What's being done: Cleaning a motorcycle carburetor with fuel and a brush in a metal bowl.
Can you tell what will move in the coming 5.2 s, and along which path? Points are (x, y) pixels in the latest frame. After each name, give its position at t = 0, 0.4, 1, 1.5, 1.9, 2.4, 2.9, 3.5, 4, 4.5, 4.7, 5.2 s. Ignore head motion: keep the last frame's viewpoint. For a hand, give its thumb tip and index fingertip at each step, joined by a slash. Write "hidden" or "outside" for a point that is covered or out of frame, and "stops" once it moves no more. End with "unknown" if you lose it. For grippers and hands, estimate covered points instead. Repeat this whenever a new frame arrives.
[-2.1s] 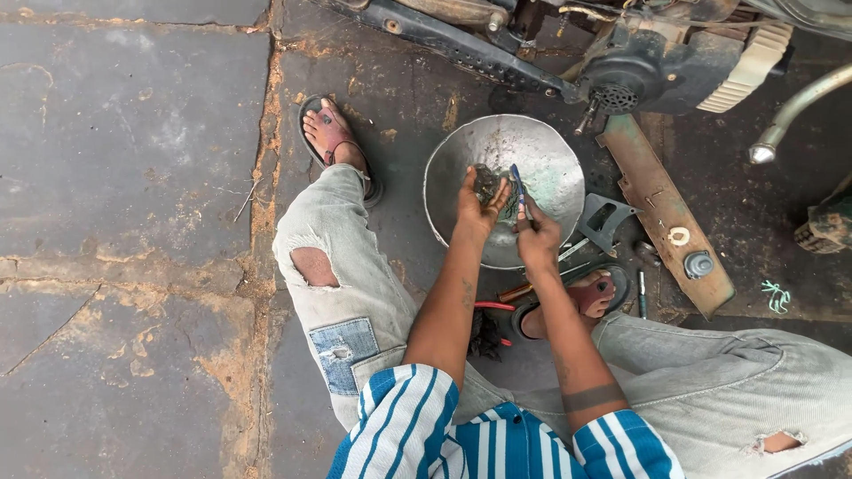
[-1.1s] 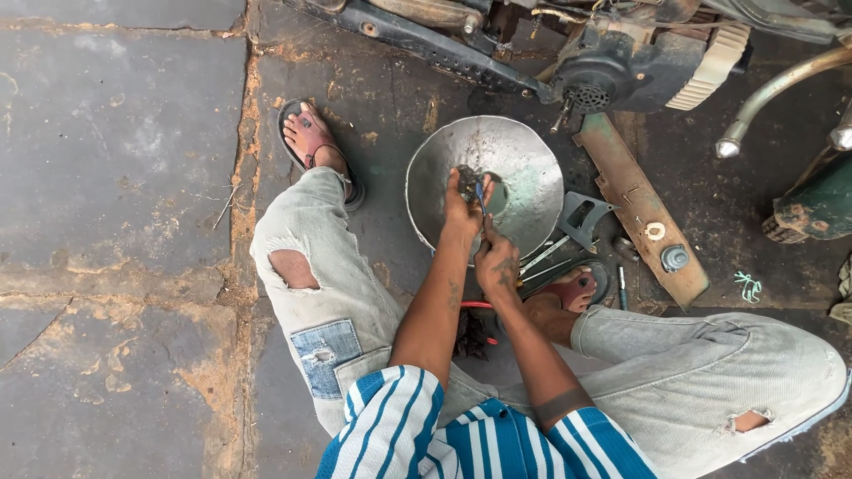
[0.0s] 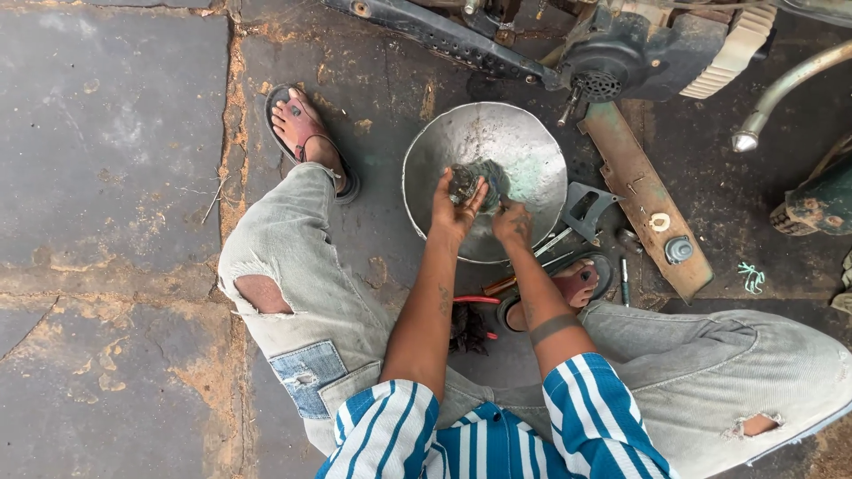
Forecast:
blue toothbrush: (503, 202) (493, 207) (479, 202) (479, 194) (488, 187) (485, 208) (478, 184) (483, 189) (482, 189) (493, 208) (481, 218) (485, 215)
right hand: (502, 206)/(504, 194) (492, 216)/(497, 202) (483, 227)/(483, 207) (483, 226)/(485, 205) (486, 206)/(488, 186) (484, 217)/(486, 210) (481, 215)/(484, 197) (488, 217)/(487, 200) (483, 216)/(486, 195) (492, 220)/(494, 211) (482, 230)/(482, 219) (491, 232)/(488, 215)

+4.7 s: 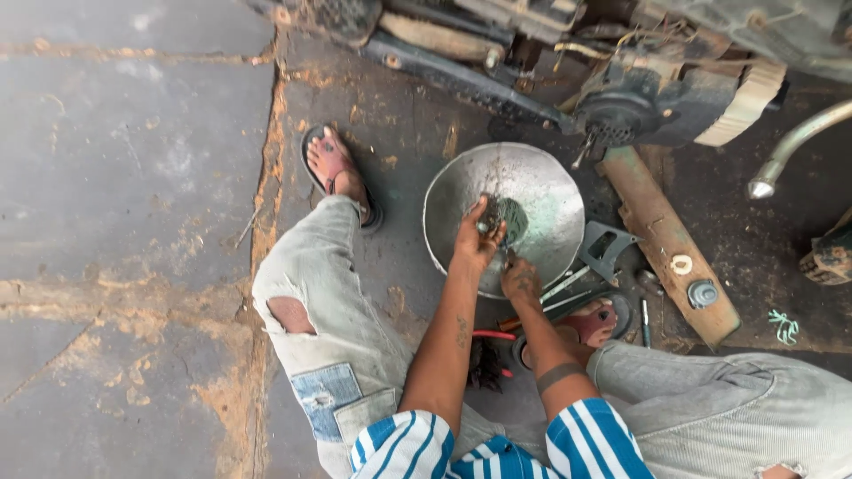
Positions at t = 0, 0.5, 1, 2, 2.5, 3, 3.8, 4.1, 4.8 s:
small dark metal carburetor: (487, 218) (488, 226) (497, 233) (506, 226) (502, 216) (486, 208) (482, 206) (477, 211) (472, 208)
blue toothbrush: (507, 253) (511, 251) (510, 258) (515, 254) (537, 242) (516, 227) (498, 223) (493, 226) (503, 258)
left hand: (484, 199)/(481, 202) (482, 203)/(485, 210) (490, 215)/(490, 212) (501, 213)/(503, 211) (489, 201)/(501, 204) (464, 193)/(498, 202) (461, 192)/(492, 199) (454, 196)/(491, 203) (452, 193)/(485, 204)
right hand: (507, 264)/(508, 253) (516, 266)/(514, 250) (512, 268)/(511, 253) (512, 254)/(512, 247) (533, 253)/(541, 240) (513, 250)/(524, 228) (501, 252)/(501, 236) (495, 254)/(499, 229) (507, 269)/(516, 264)

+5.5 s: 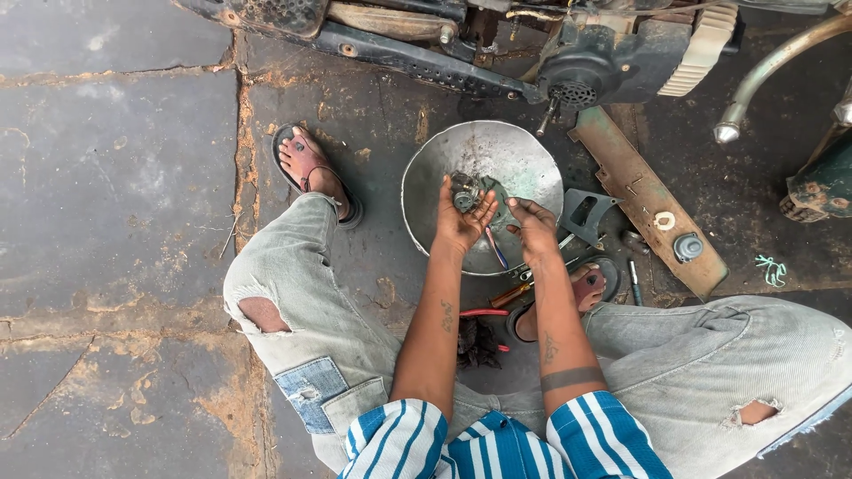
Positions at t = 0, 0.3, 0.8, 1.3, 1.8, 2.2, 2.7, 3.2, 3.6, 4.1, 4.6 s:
small dark metal carburetor: (466, 193) (464, 193) (463, 190) (478, 194) (493, 199) (475, 192) stops
blue toothbrush: (495, 246) (495, 246) (495, 246) (495, 246) (495, 246) (495, 246) (489, 232) (490, 220) (501, 217) (495, 230) (487, 208)
left hand: (445, 176)/(476, 188) (443, 176)/(476, 187) (440, 174)/(478, 186) (460, 175)/(488, 190) (478, 179)/(501, 195) (457, 175)/(483, 187) (452, 171)/(477, 179) (478, 175)/(464, 173) (479, 178)/(459, 175) (465, 174)/(462, 178) (461, 170)/(456, 176)
right hand: (511, 200)/(507, 202) (526, 194)/(523, 193) (461, 335)/(472, 341) (521, 209)/(525, 198) (511, 210)/(528, 191) (518, 235)/(522, 219) (498, 242)/(503, 238) (488, 232)/(497, 212) (504, 231)/(506, 217) (496, 236)/(500, 229) (496, 228)/(502, 213)

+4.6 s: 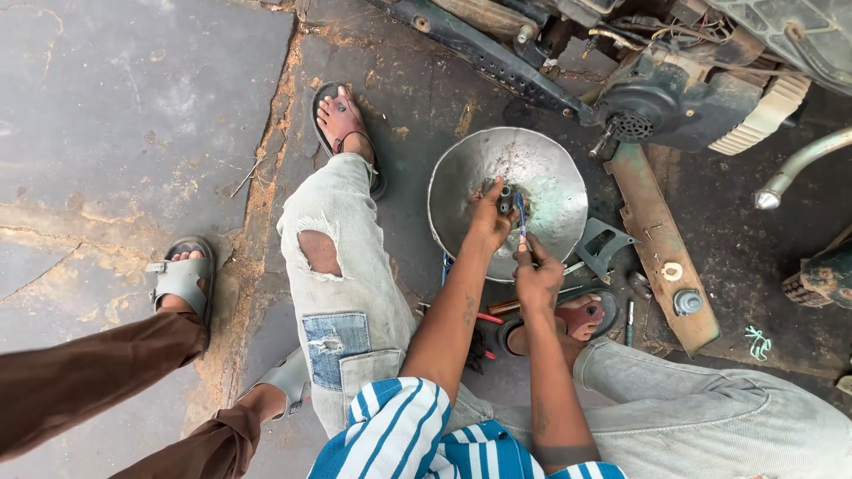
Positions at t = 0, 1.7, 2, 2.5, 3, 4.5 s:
small dark metal carburetor: (507, 200) (474, 220) (510, 258) (522, 227) (523, 218) (537, 212)
blue toothbrush: (522, 224) hidden (522, 287) (538, 251) (550, 244) (531, 226)
left hand: (500, 179)/(492, 183) (440, 161)/(451, 164) (501, 238)/(511, 242) (516, 206)/(522, 215) (514, 198)/(523, 204) (517, 189)/(526, 191)
right hand: (522, 245)/(530, 232) (460, 251)/(473, 236) (514, 281)/(519, 276) (533, 261)/(538, 249) (542, 256)/(548, 246) (532, 258)/(534, 236)

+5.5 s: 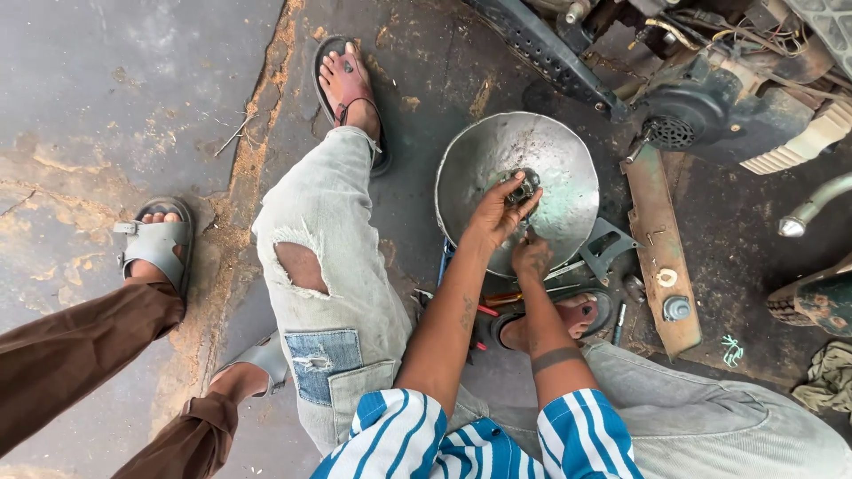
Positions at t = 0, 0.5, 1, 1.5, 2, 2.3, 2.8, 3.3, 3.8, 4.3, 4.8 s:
blue toothbrush: (524, 230) (552, 200) (535, 210) (536, 212) (557, 207) (527, 228) (539, 197) (525, 211) (524, 209) (526, 213) (524, 206)
left hand: (518, 173)/(517, 171) (523, 175)/(521, 174) (515, 172)/(521, 174) (517, 174)/(523, 174) (504, 169)/(506, 168) (508, 170)/(508, 169) (514, 166)/(494, 160) (512, 159)/(497, 160) (499, 155)/(520, 164) (490, 153)/(516, 160) (490, 153)/(516, 160)
right hand: (523, 236)/(527, 228) (545, 231)/(560, 211) (533, 243)/(543, 221) (534, 241)/(543, 219) (548, 228)/(561, 211) (524, 237)/(528, 226) (534, 228)/(549, 209) (524, 245)/(533, 222) (525, 243)/(532, 224) (527, 242)/(535, 220) (529, 241)/(535, 218)

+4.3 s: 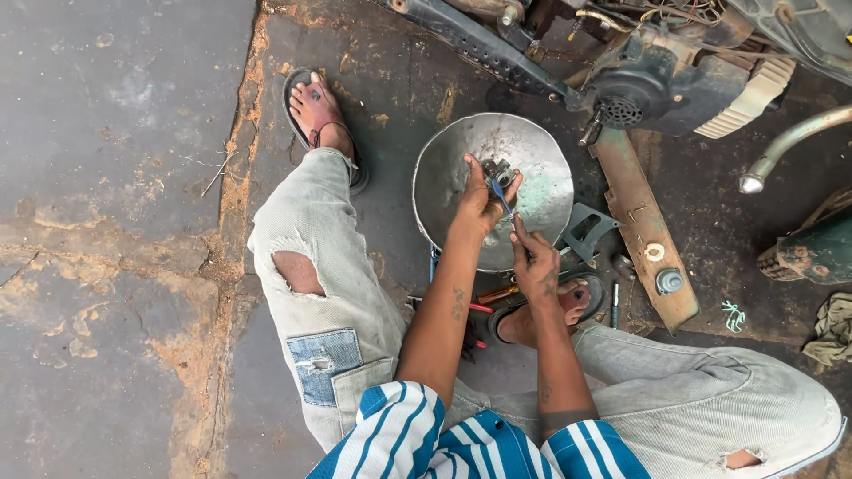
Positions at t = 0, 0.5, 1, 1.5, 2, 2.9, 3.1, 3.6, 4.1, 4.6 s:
blue toothbrush: (506, 206) (504, 200) (538, 202) (513, 219) (528, 203) (507, 198) (510, 195) (510, 193) (505, 191) (515, 224)
left hand: (466, 155)/(493, 159) (465, 154)/(492, 159) (481, 162)/(478, 161) (483, 153)/(485, 165) (484, 154)/(490, 158) (481, 144)/(487, 149) (486, 144)/(478, 146) (497, 147)/(476, 148) (481, 148)/(487, 160) (495, 153)/(501, 164)
right hand: (511, 233)/(515, 211) (513, 232)/(515, 209) (535, 221)/(546, 205) (509, 230)/(512, 223) (524, 221)/(531, 210) (516, 234)/(518, 211) (517, 231)/(520, 208) (514, 228)/(518, 203) (513, 227)/(515, 202) (512, 227)/(517, 216)

